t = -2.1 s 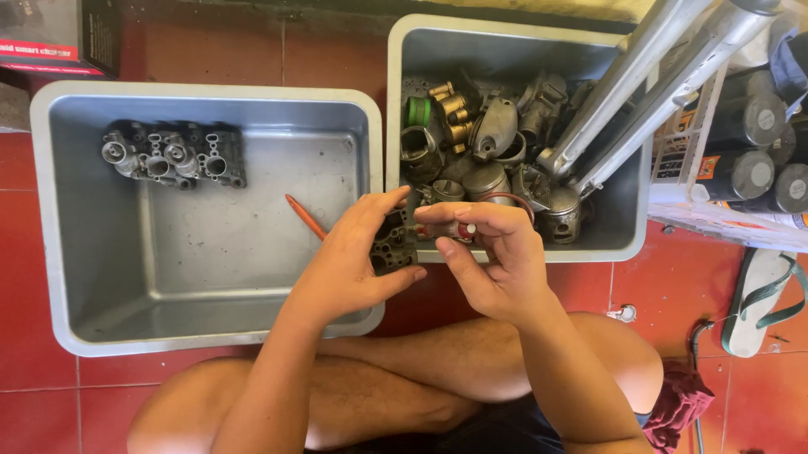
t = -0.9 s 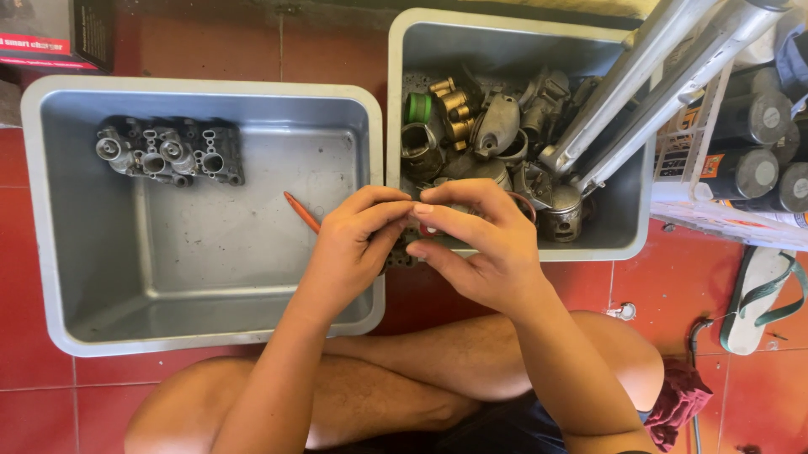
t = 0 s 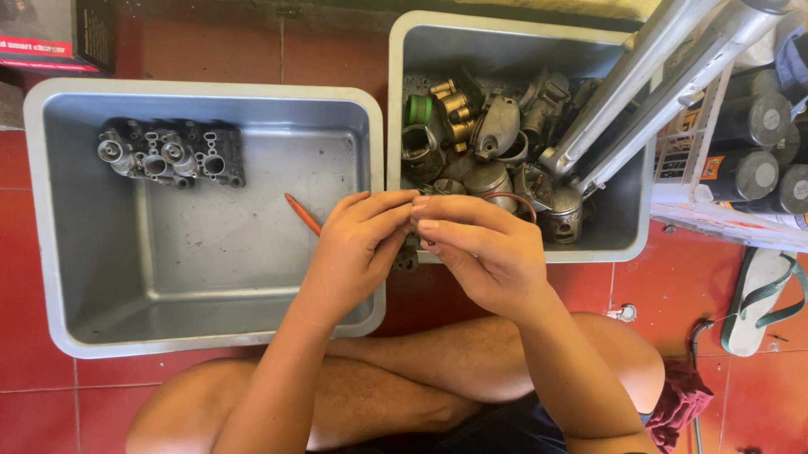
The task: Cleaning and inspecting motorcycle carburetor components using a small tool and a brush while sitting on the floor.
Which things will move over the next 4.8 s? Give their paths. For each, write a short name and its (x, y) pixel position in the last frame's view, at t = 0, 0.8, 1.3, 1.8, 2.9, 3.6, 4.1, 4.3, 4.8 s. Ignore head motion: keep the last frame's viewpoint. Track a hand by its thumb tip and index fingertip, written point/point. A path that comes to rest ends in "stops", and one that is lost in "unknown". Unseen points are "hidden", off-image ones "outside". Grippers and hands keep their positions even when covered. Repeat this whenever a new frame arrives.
small clear and red screwdriver: (425, 240) (429, 234) (427, 226) (434, 236) (436, 238) (430, 229) (468, 219) (475, 237) (439, 231)
dark metal carburetor body with round bores: (404, 251) (401, 248) (402, 247) (405, 251) (406, 253) (394, 234) (393, 243) stops
left hand: (406, 216)/(423, 206) (411, 225)/(420, 213) (417, 225)/(415, 211) (417, 223)/(423, 213) (414, 221)/(421, 220) (422, 241)/(416, 195) (401, 276)/(394, 207) (407, 262)/(390, 193) (406, 260)/(389, 189)
right hand: (427, 239)/(419, 230) (422, 244)/(429, 220) (425, 239)/(437, 209) (422, 237)/(418, 214) (420, 242)/(423, 218) (421, 241)/(430, 196) (488, 235)/(513, 197) (494, 248)/(527, 211) (440, 243)/(462, 215)

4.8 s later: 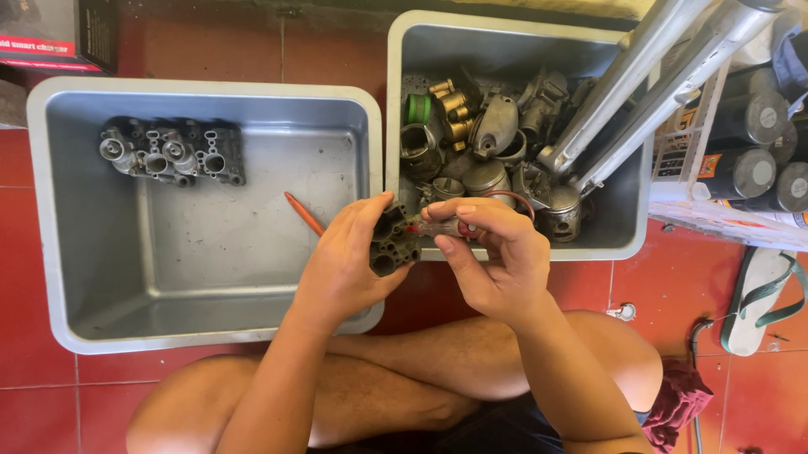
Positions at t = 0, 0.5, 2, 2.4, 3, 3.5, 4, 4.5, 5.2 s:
small clear and red screwdriver: (438, 228) (425, 236) (432, 252) (422, 241) (410, 249) (414, 248) (412, 247) (487, 197) (450, 218)
left hand: (406, 259)/(389, 188) (407, 269)/(396, 188) (422, 250)/(412, 230) (414, 250)/(415, 224) (411, 244)/(411, 228) (403, 279)/(403, 187) (415, 278)/(399, 208) (414, 277)/(403, 189) (313, 219)/(294, 187)
right hand: (438, 241)/(460, 213) (415, 249)/(432, 223) (398, 247)/(410, 231) (404, 246)/(422, 224) (398, 255)/(396, 222) (419, 247)/(396, 225) (419, 248)/(400, 228) (513, 203)/(537, 165) (465, 226)/(506, 208)

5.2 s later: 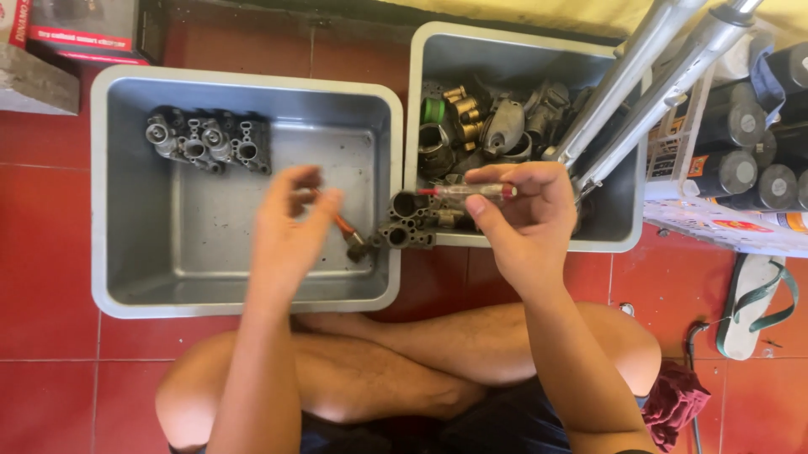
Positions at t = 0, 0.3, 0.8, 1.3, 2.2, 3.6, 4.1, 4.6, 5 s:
small clear and red screwdriver: (461, 192) (436, 200) (375, 153) (328, 154) (310, 137) (317, 149) (313, 155) (322, 168) (348, 170)
dark metal carburetor body with round bores: (409, 222) (405, 217) (297, 192) (282, 163) (276, 141) (288, 147) stops
orange-handled brush: (348, 232) (348, 232) (348, 232) (348, 232) (348, 232) (348, 232) (348, 232) (326, 216) (332, 185)
left hand: (337, 195)/(321, 168) (429, 219)/(390, 196) (300, 188)/(295, 183) (283, 154)/(272, 166) (302, 170)/(282, 164) (296, 170)/(281, 164) (291, 160)/(278, 157) (286, 163)/(299, 176) (323, 166)/(334, 164)
right hand: (473, 199)/(509, 183) (443, 212)/(468, 204) (401, 171)/(423, 170) (294, 157)/(316, 146) (291, 142)/(294, 120) (291, 164)/(316, 138) (292, 167)/(315, 142) (324, 191)/(335, 168) (321, 176)/(326, 161)

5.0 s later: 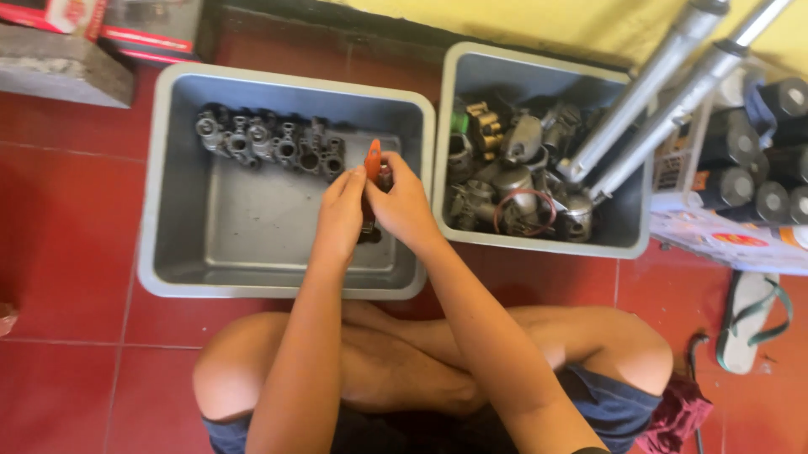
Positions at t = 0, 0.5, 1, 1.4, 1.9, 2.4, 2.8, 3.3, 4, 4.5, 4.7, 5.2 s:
small clear and red screwdriver: (385, 174) hidden hidden hidden (461, 263) stops
orange-handled brush: (371, 187) (520, 268) (485, 270) (456, 276) stops
domed gray carburetor cover assembly: (524, 137) (524, 137) (524, 137) (524, 137) (524, 137) (524, 137) (524, 137) (524, 137) (525, 135) (540, 131) (540, 136) (472, 190)
hollow cylindrical metal housing: (460, 153) (460, 153) (460, 153) (460, 153) (442, 149) (462, 131) (482, 144) (477, 141) (468, 137) stops
left hand: (368, 167)/(372, 168) (514, 270)/(493, 274) (478, 275)/(464, 270) (511, 254)/(512, 244) (481, 144)/(445, 147) (475, 133)/(450, 125) (498, 153)/(466, 142) (502, 138)/(480, 136) (529, 110)/(529, 120) (538, 115)/(527, 114) (532, 119)/(521, 121) (457, 145)/(487, 159)
right hand: (363, 178)/(365, 166) (497, 275)/(490, 271) (483, 272)/(492, 270) (527, 258)/(529, 244) (471, 171)/(470, 152) (469, 149)/(471, 141) (498, 168)/(497, 155) (495, 165)/(487, 155) (532, 132)/(556, 117) (555, 130)/(587, 102) (546, 137)/(589, 103) (527, 174)/(540, 146)

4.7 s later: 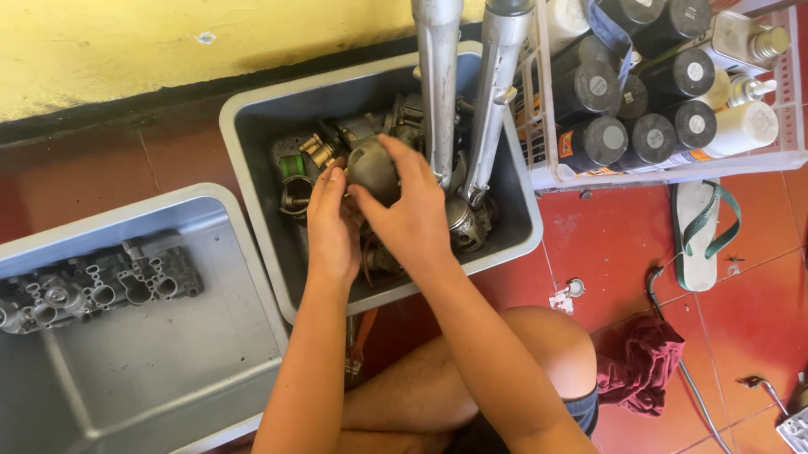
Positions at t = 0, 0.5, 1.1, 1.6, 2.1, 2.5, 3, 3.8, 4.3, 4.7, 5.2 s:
orange-handled brush: (362, 335) (362, 335) (362, 335) (362, 335) (362, 335) (370, 299) (373, 290) (410, 321) (351, 398) (369, 427) (346, 403)
domed gray carburetor cover assembly: (372, 169) (309, 269) (296, 380) (318, 382) (309, 361) (354, 341) (354, 332) (325, 368) (328, 358) (324, 368) (333, 364)
left hand: (337, 170)/(345, 160) (247, 247)/(303, 235) (228, 383)/(306, 361) (250, 386)/(322, 363) (242, 369)/(308, 343) (309, 350)/(331, 322) (320, 319)/(343, 311) (271, 378)/(328, 355) (278, 365)/(307, 343) (255, 367)/(312, 341) (282, 359)/(315, 343)
right hand: (354, 189)/(383, 134) (305, 279)/(300, 245) (313, 425)/(304, 352) (340, 392)/(322, 358) (355, 320)/(348, 312) (371, 338)/(367, 323) (376, 324)/(371, 302) (395, 330)/(468, 254) (317, 431)/(321, 404) (322, 446)/outside (307, 412)/(317, 401)

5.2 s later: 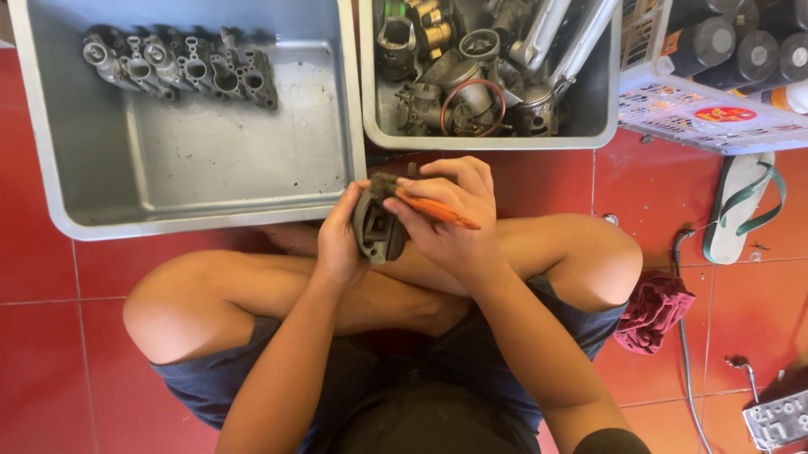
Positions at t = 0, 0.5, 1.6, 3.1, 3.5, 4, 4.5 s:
orange-handled brush: (424, 204) (407, 250) (415, 264) (471, 179) (476, 187) (482, 187) (483, 192)
domed gray carburetor cover assembly: (377, 226) (369, 217) (361, 213) (376, 225) (371, 212) (382, 216) (377, 221)
left hand: (349, 186)/(380, 184) (344, 187)/(375, 182) (334, 193)/(360, 169) (350, 209)/(383, 189) (343, 186)/(379, 174) (370, 191)/(395, 189) (343, 176)/(387, 187)
right hand: (390, 199)/(403, 188) (367, 242)/(375, 236) (366, 239)/(379, 241) (430, 188)/(425, 199) (430, 202)/(425, 202) (439, 209)/(438, 199) (429, 220)/(432, 201)

